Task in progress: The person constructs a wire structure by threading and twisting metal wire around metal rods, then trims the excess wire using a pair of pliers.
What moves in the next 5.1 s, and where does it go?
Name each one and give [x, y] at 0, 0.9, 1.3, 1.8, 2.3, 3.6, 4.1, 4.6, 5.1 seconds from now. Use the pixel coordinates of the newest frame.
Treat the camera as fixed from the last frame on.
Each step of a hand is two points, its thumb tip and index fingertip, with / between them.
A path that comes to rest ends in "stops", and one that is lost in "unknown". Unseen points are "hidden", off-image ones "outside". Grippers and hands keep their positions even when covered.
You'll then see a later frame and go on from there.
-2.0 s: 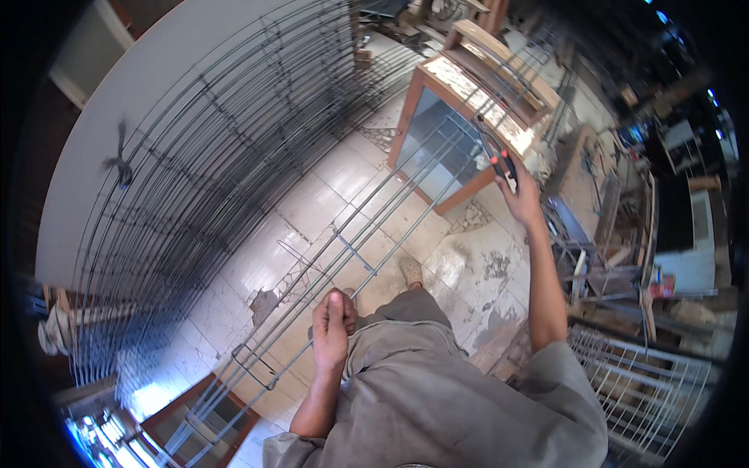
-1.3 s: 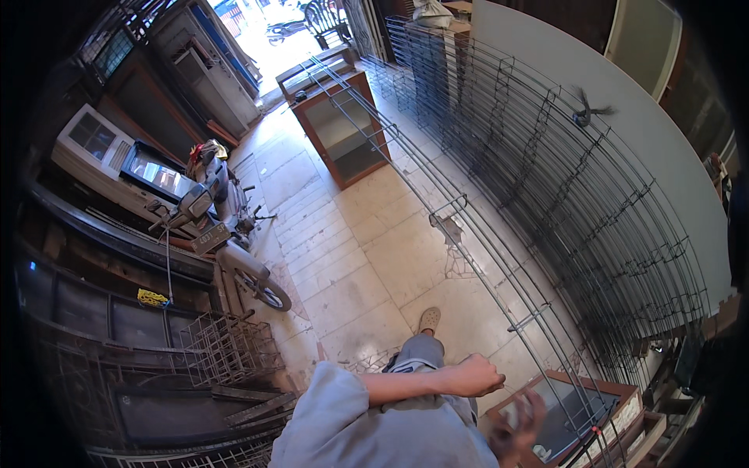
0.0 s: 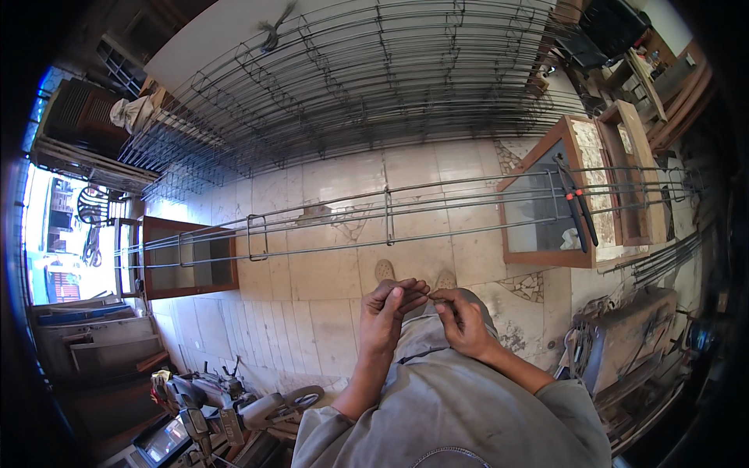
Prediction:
thin piece of tie wire: [428, 295] [467, 271] [415, 280] [398, 253] stops
left hand: [396, 288]/[411, 282] [391, 258]/[387, 245] [397, 251]/[383, 247] [388, 246]/[388, 239] [392, 244]/[393, 242] [390, 232]/[390, 236] [395, 248]/[395, 242] stops
right hand: [437, 309]/[433, 294] [466, 281]/[464, 277] [415, 288]/[418, 284] [399, 260]/[401, 258] [397, 256]/[399, 256] [403, 260]/[403, 260] [401, 255]/[400, 256] [395, 265]/[394, 263] [402, 262]/[405, 259]

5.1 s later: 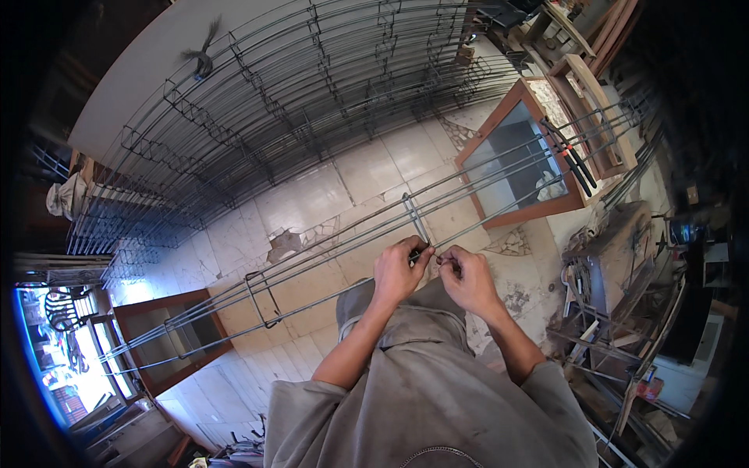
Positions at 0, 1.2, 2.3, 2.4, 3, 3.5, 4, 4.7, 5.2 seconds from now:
thin piece of tie wire: [435, 254] [437, 232] [424, 237] [424, 236] [421, 248] [425, 248] stops
left hand: [432, 252]/[424, 250] [438, 239]/[426, 236] [427, 239]/[416, 249] [428, 241]/[417, 251] [418, 251]/[407, 259] [425, 250]/[412, 254] [430, 247]/[417, 250] [428, 261]/[427, 253] [424, 247]/[424, 248]
right hand: [445, 264]/[444, 260] [432, 212]/[424, 195] [433, 203]/[423, 187] [436, 205]/[428, 190] [440, 248]/[428, 235] [430, 255]/[428, 247] [430, 259]/[428, 249] [440, 261]/[435, 253] [388, 241]/[374, 232]

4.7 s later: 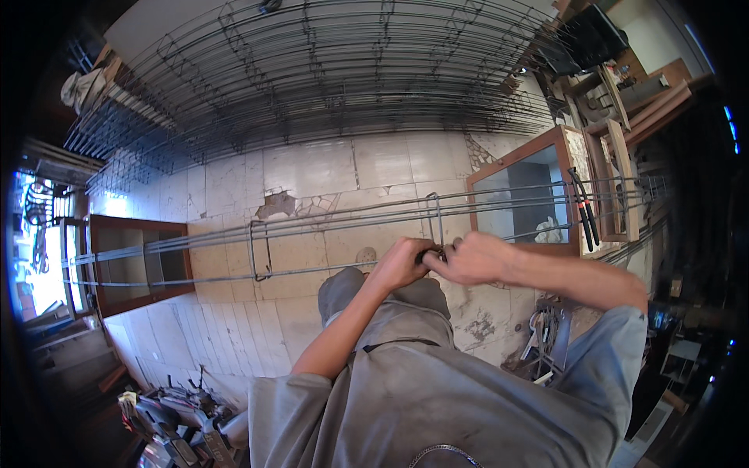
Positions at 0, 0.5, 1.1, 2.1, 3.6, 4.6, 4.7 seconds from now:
left hand: [432, 260]/[432, 252] [432, 245]/[432, 246] [432, 240]/[428, 248] [443, 232]/[437, 232] [431, 252]/[428, 244] [430, 250]/[435, 231] [423, 251]/[423, 226]
right hand: [446, 263]/[444, 254] [407, 227]/[396, 214] [440, 253]/[443, 242] [414, 281]/[423, 271] [484, 323]/[477, 301] [589, 230]/[590, 212] [585, 237]/[582, 216]

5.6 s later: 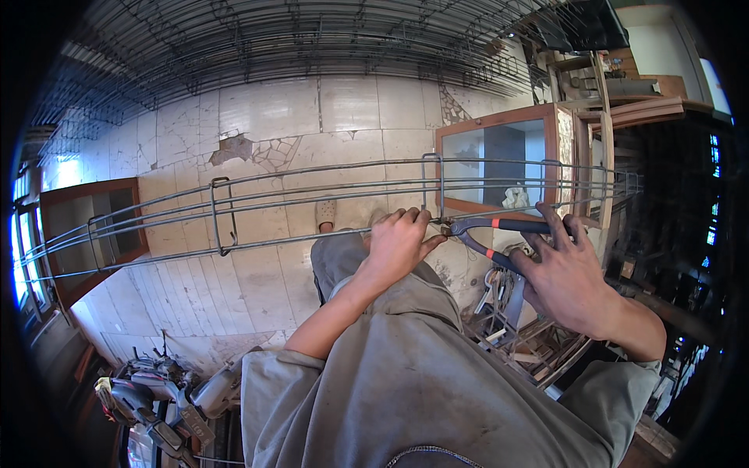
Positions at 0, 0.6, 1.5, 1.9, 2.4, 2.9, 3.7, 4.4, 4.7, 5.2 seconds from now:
black pliers with orange bands: [491, 236] [488, 236] [490, 235] [497, 230] [499, 234] [497, 230] [502, 244] [495, 259] [493, 244] [495, 245]
left hand: [442, 238]/[424, 223] [440, 236]/[425, 223] [444, 242]/[436, 207] [485, 251]/[491, 214] [484, 238]/[480, 210] [442, 236]/[429, 215] [455, 242]/[444, 211] [496, 257]/[504, 236] [480, 273]/[472, 247] [457, 239]/[465, 236]
right hand: [530, 285]/[524, 251] [532, 274]/[523, 247] [531, 251]/[530, 241] [536, 229]/[531, 226] [541, 250]/[522, 215] [522, 249]/[516, 222] [522, 256]/[518, 242] [522, 293]/[526, 253] [531, 277]/[529, 257] [531, 290]/[526, 266]

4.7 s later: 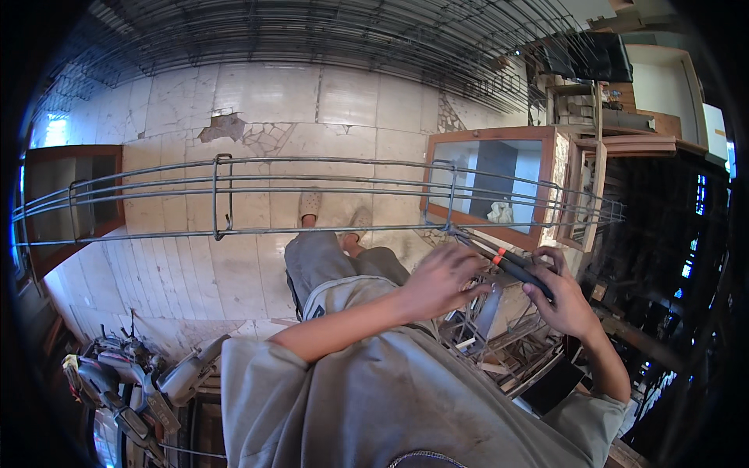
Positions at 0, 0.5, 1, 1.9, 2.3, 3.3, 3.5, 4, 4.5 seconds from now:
black pliers with orange bands: [499, 256] [497, 258] [497, 253] [495, 249] [489, 254] [491, 265] [494, 263] [489, 274] [483, 293]
left hand: [480, 283]/[476, 257] [458, 247]/[463, 245] [455, 242]/[463, 239] [453, 238]/[470, 236] [449, 238]/[466, 237] [473, 244]/[482, 251] [475, 242]/[485, 250] [442, 259]/[443, 269] [461, 256]/[464, 264]
right hand: [529, 291]/[527, 272] [524, 303]/[522, 281] [523, 300]/[524, 274] [529, 294]/[523, 273] [525, 296]/[520, 276] [511, 302]/[520, 267] [520, 306]/[525, 264] [524, 284]/[499, 295] [496, 328]/[480, 319]

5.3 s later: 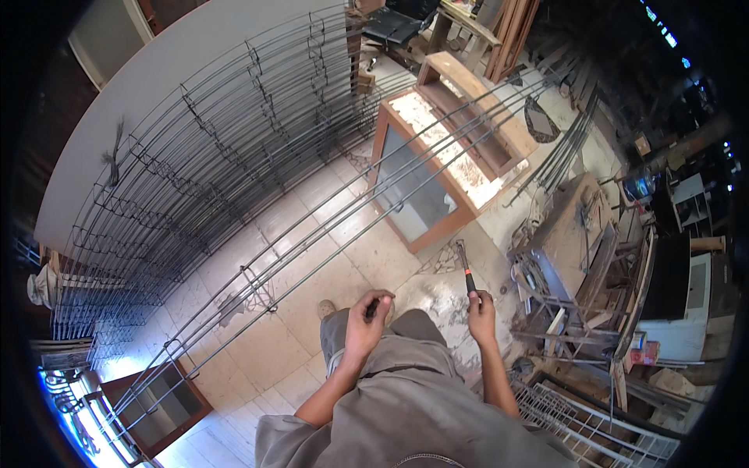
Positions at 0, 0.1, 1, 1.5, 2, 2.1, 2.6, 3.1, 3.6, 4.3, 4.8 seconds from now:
black pliers with orange bands: [467, 270] [474, 254] [491, 160] stops
thin piece of tie wire: hidden hidden hidden [498, 162] [509, 168] [510, 169] [483, 164] [482, 149] stops
left hand: [389, 298]/[390, 298] [400, 304]/[401, 305] [493, 179]/[493, 182] [490, 160]/[489, 156] [508, 167]/[504, 162] [507, 168]/[503, 161] [483, 146]/[472, 149] [486, 144]/[474, 152] [482, 145]/[475, 143] stops
right hand: [472, 294]/[472, 297] [474, 277]/[477, 276] [489, 195]/[479, 202] [505, 165]/[500, 171] [515, 171]/[509, 178] [514, 170]/[509, 176] [488, 170]/[484, 174] [484, 155]/[481, 154] [482, 153]/[480, 154] [482, 153]/[480, 156] [489, 153]/[484, 153]

